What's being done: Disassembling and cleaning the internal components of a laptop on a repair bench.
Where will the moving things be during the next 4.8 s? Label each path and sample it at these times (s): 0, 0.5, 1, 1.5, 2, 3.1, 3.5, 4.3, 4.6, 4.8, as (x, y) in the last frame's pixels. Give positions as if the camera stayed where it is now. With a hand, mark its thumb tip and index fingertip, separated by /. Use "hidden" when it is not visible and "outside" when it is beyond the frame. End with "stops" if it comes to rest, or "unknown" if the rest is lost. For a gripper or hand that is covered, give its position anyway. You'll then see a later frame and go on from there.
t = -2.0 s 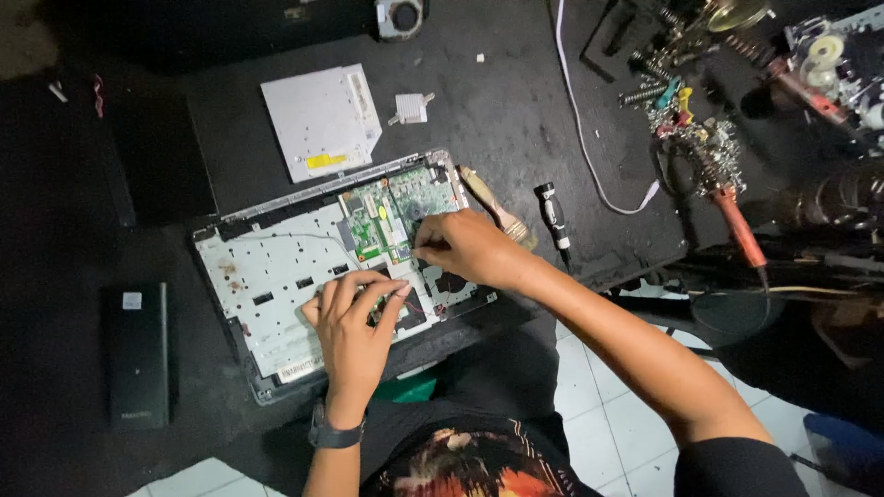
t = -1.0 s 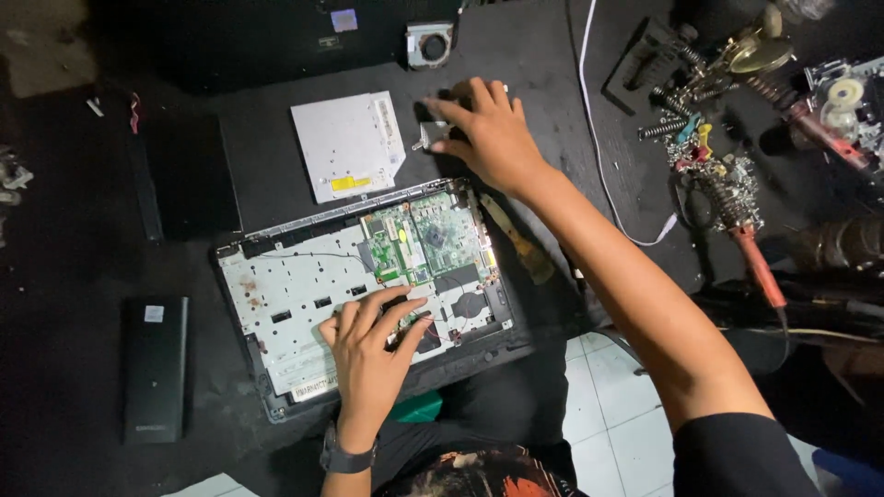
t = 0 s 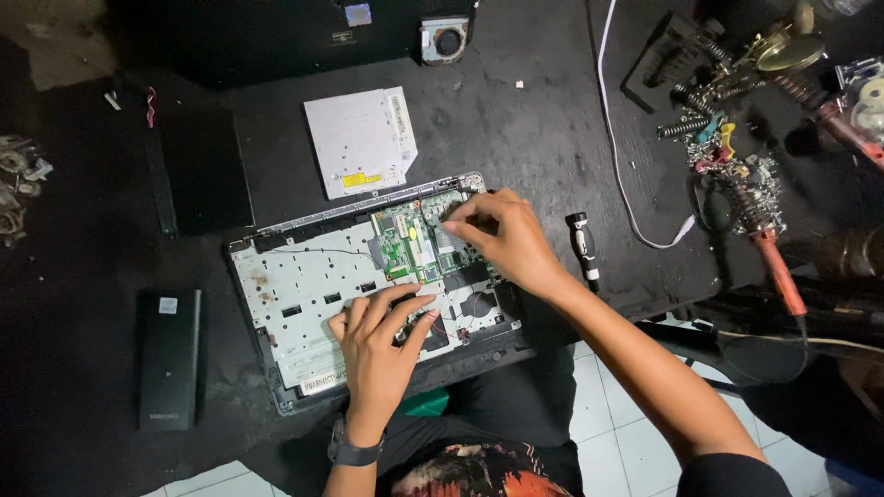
right hand: (446, 229)/(448, 224) (467, 226)/(457, 214) (459, 240)/(460, 187) (446, 235)/(448, 216) (441, 235)/(445, 221) (442, 238)/(442, 220) (442, 237)/(444, 218) (443, 237)/(444, 220) (446, 236)/(447, 218) (509, 224)/(514, 208)

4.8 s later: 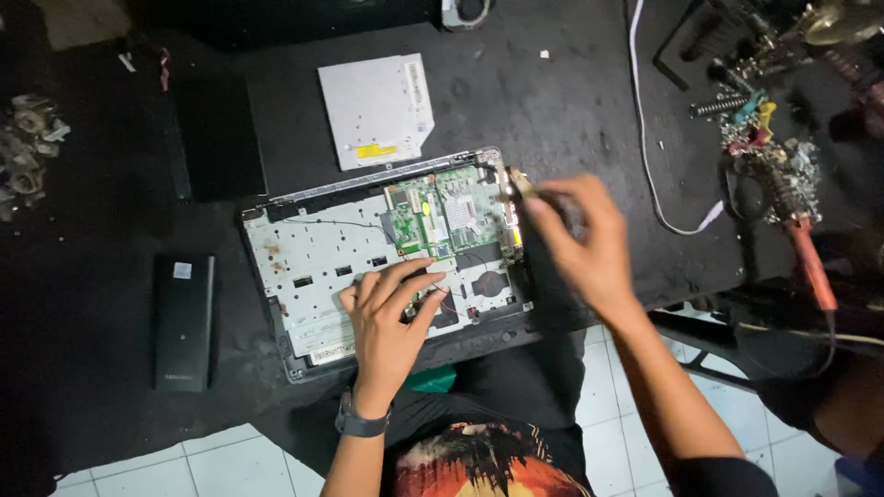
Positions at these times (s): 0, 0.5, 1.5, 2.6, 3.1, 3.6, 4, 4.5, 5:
black and white screwdriver: (572, 218) (608, 220) (631, 359) (753, 413) (734, 390) (684, 387) (663, 371) (581, 208) (536, 195)
left hand: (440, 286)/(443, 279) (403, 240)/(405, 221) (387, 134)/(377, 134) (528, 343)/(539, 349) (531, 334)/(546, 327) (531, 325)/(548, 323) (516, 316)/(534, 320) (452, 217)/(441, 171) (467, 220)/(465, 193)
right hand: (526, 202)/(532, 185) (598, 241)/(618, 221) (601, 377)/(604, 310) (620, 366)/(741, 382) (611, 356)/(731, 383) (577, 357)/(705, 412) (557, 335)/(683, 388) (520, 226)/(609, 180) (507, 224)/(583, 183)

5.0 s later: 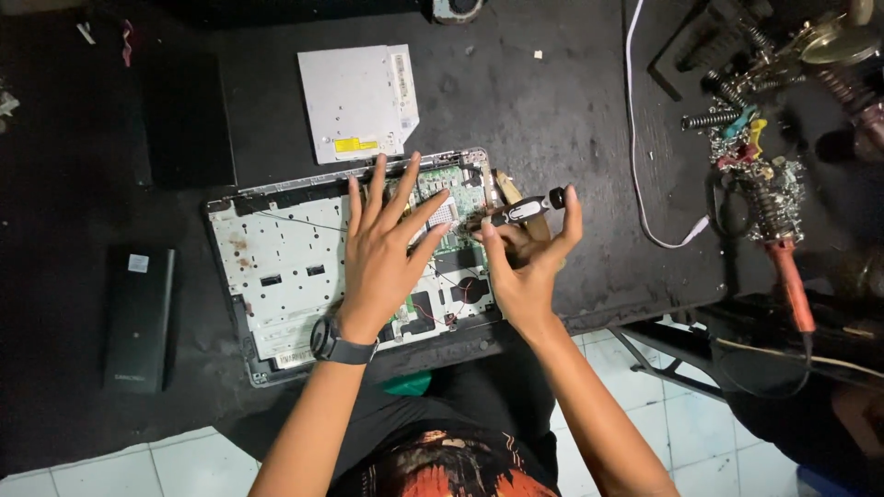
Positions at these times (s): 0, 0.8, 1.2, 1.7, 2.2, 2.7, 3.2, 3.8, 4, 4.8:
black and white screwdriver: (522, 210) (492, 233) (481, 237) (474, 237) (479, 234) (474, 237) (473, 236) (475, 235) (470, 234) (479, 231)
left hand: (450, 225)/(449, 197) (449, 227)/(447, 199) (448, 230)/(449, 199) (446, 230)/(447, 198) (446, 229)/(431, 198) (446, 228)/(432, 198) (446, 225)/(425, 196) stops
right hand: (492, 230)/(572, 192) (466, 244)/(515, 224) (461, 251)/(493, 238) (455, 246)/(484, 230) (460, 244)/(490, 224) (458, 243)/(487, 222) (459, 244)/(488, 230) (470, 242)/(493, 229) (465, 240)/(475, 221) (472, 239)/(498, 219)

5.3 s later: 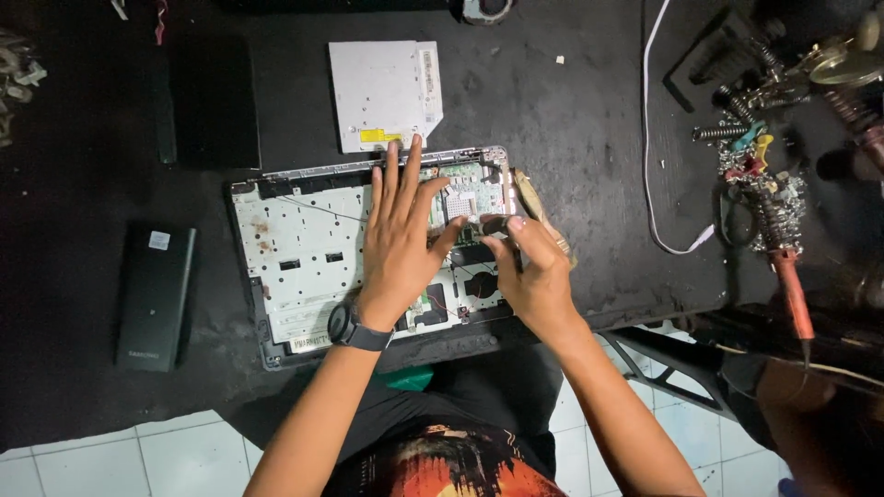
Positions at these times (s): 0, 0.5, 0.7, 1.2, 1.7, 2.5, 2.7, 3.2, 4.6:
black and white screwdriver: (497, 226) (503, 226) (504, 224) (537, 155) (428, 50) (515, 145) (516, 158) (513, 182) (494, 166)
left hand: (468, 219)/(450, 181) (467, 218)/(451, 187) (468, 217)/(450, 186) (466, 216)/(444, 192) (453, 220)/(433, 200) (443, 206)/(421, 174) (444, 205)/(437, 192) (440, 203)/(436, 204) (449, 216)/(427, 183)
right hand: (482, 242)/(509, 220) (489, 241)/(525, 219) (496, 243)/(531, 228) (483, 163)/(590, 129) (407, 62)/(458, 22) (482, 159)/(563, 109) (488, 177)/(562, 132) (486, 201)/(569, 164) (477, 187)/(528, 151)

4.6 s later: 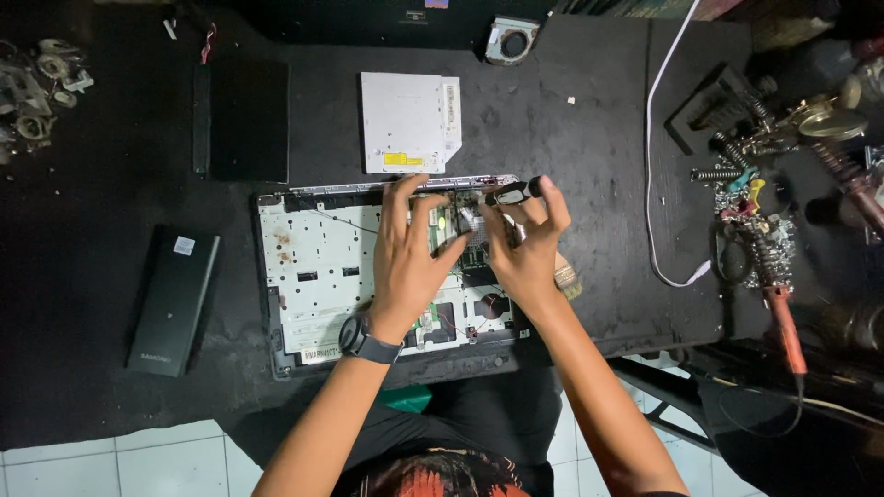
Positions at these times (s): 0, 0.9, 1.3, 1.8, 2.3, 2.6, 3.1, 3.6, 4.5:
black and white screwdriver: (510, 195) (495, 200) (495, 196) (485, 200) (471, 203) (476, 202) (475, 202) (470, 202) (485, 200)
right hand: (491, 213)/(543, 182) (482, 217)/(524, 189) (470, 215)/(516, 181) (459, 213)/(493, 180) (464, 211)/(470, 175) (469, 211)/(491, 181) (472, 210)/(491, 187) (464, 209)/(482, 185) (474, 210)/(510, 178)

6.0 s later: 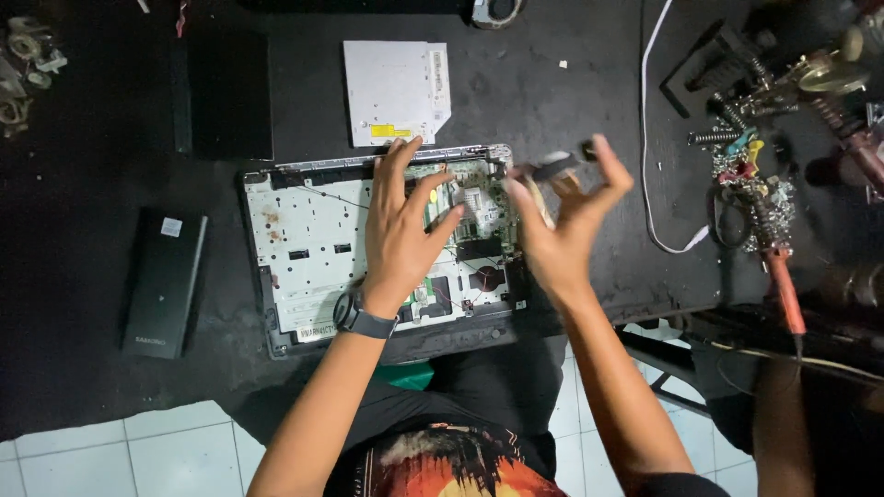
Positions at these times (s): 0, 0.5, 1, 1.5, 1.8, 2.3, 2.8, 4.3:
black and white screwdriver: (551, 167) (533, 429) (517, 401) (520, 402) (593, 359) (586, 218) (592, 202) (592, 202)
thin black antenna wire: (355, 203) (355, 203) (355, 203) (355, 203) (355, 203) (355, 203) (399, 212) (400, 196)
left hand: (463, 206)/(447, 180) (436, 186)/(431, 185) unknown
right hand: (504, 184)/(586, 135) (521, 426)/(500, 398) (509, 403)/(494, 369) (511, 408)/(495, 370) (585, 362)/(576, 341) (573, 230)/(585, 206) (500, 217)/(492, 204) (480, 180)/(475, 173)

